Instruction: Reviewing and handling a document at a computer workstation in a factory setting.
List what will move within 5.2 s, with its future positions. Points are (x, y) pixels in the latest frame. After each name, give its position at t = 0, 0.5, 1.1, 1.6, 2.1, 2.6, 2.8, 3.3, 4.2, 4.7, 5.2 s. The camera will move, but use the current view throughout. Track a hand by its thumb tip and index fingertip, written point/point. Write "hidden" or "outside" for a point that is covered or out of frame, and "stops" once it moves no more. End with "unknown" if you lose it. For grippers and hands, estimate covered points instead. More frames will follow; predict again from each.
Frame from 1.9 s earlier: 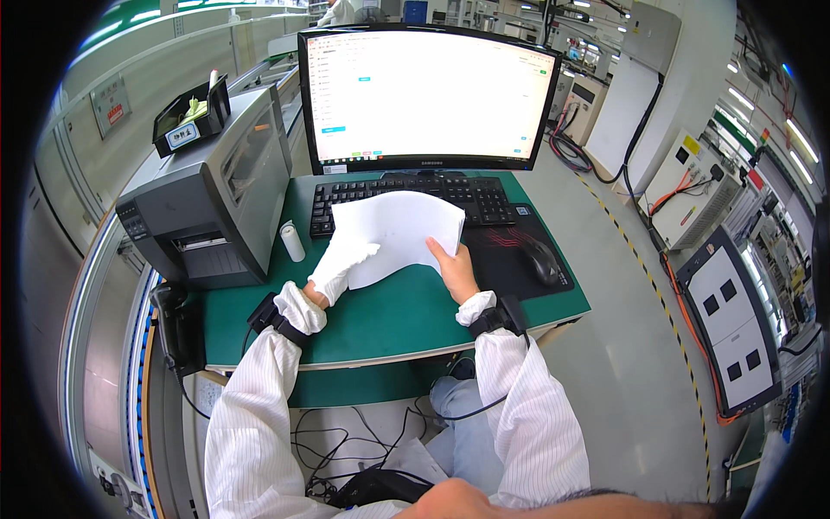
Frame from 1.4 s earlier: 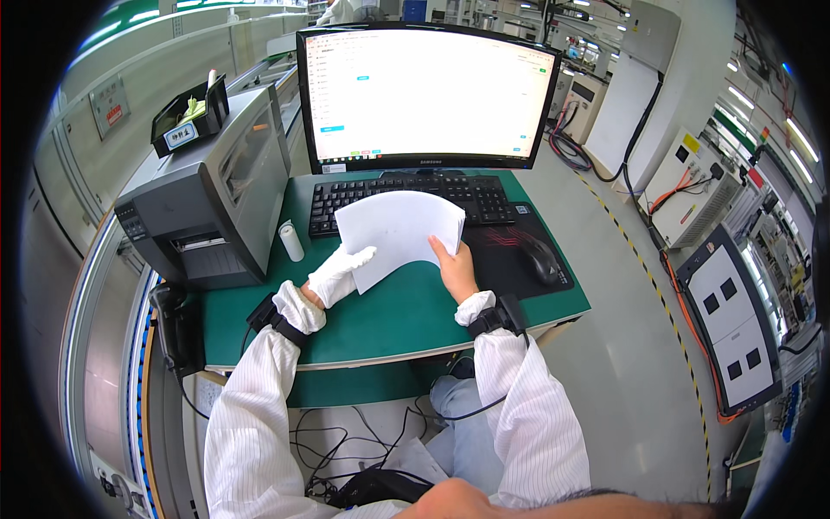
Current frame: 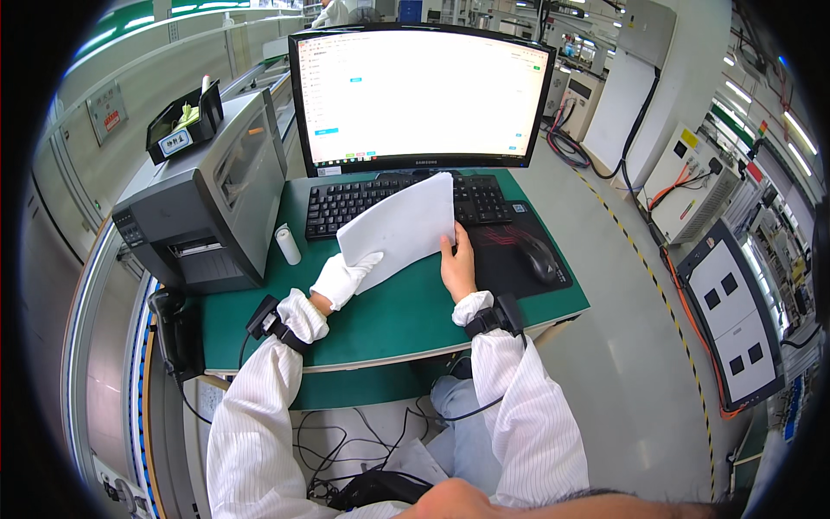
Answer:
right hand: (442, 239)/(452, 223) (451, 231)/(453, 221) (467, 226)/(456, 222) (461, 228)/(458, 223) (435, 232)/(447, 229) (424, 239)/(432, 229) (421, 243)/(425, 241) (423, 243)/(423, 244) (425, 242)/(426, 235) stops

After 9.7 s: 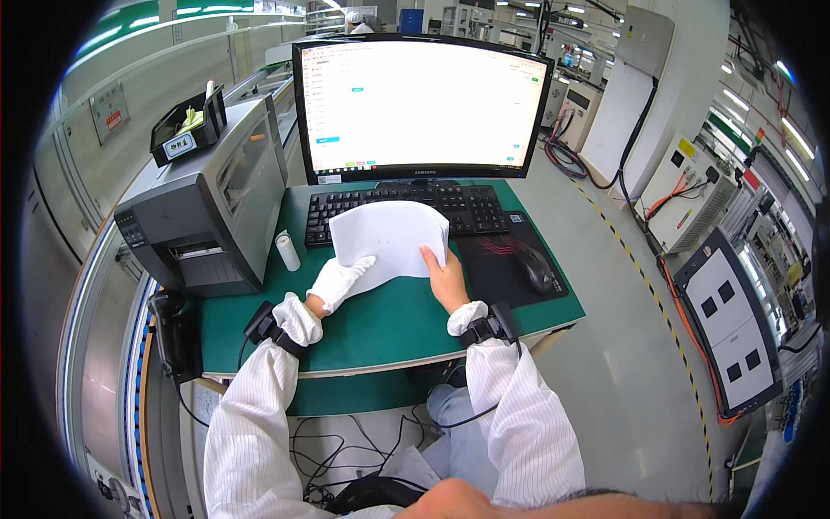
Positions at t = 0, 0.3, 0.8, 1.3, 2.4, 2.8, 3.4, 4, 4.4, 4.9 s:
left hand: (368, 261)/(364, 263) (370, 262)/(364, 264) (369, 262)/(364, 265) (365, 258)/(360, 257) (362, 255)/(353, 250) (339, 252)/(338, 239) (336, 253)/(335, 233) (339, 241)/(337, 237) stops
right hand: (424, 249)/(424, 243) (424, 248)/(425, 246) (424, 249)/(426, 247) (419, 252)/(422, 250) (441, 240)/(441, 232) (444, 238)/(440, 232) (451, 237)/(444, 228) (441, 238)/(438, 236) (442, 239)/(442, 233) (429, 242)/(442, 227)

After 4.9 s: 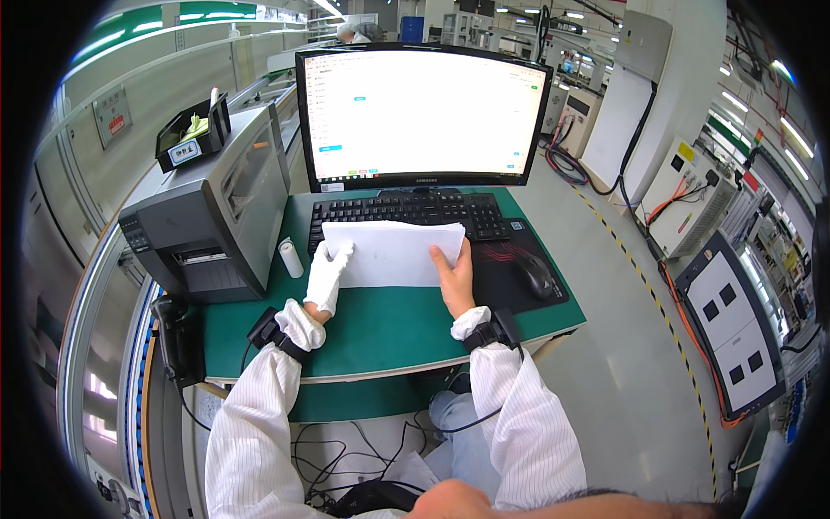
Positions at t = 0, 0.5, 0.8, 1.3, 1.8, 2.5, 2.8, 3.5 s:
stack of white paper sheets: (393, 254) (405, 252) (401, 251) (404, 250) (413, 300) (414, 308) stops
left hand: (346, 246)/(343, 243) (356, 253)/(355, 249) (354, 247)/(353, 247) (358, 242)/(357, 243) (331, 239)/(337, 246) (372, 264)/(363, 246) (398, 270)/(387, 249) (378, 249)/(359, 250)
right hand: (430, 249)/(443, 234) (427, 260)/(430, 251) (424, 265)/(426, 252) (425, 266)/(425, 257) (457, 342)/(427, 318) (404, 356)/(397, 322) (400, 361)/(398, 324) (395, 355)/(395, 325)

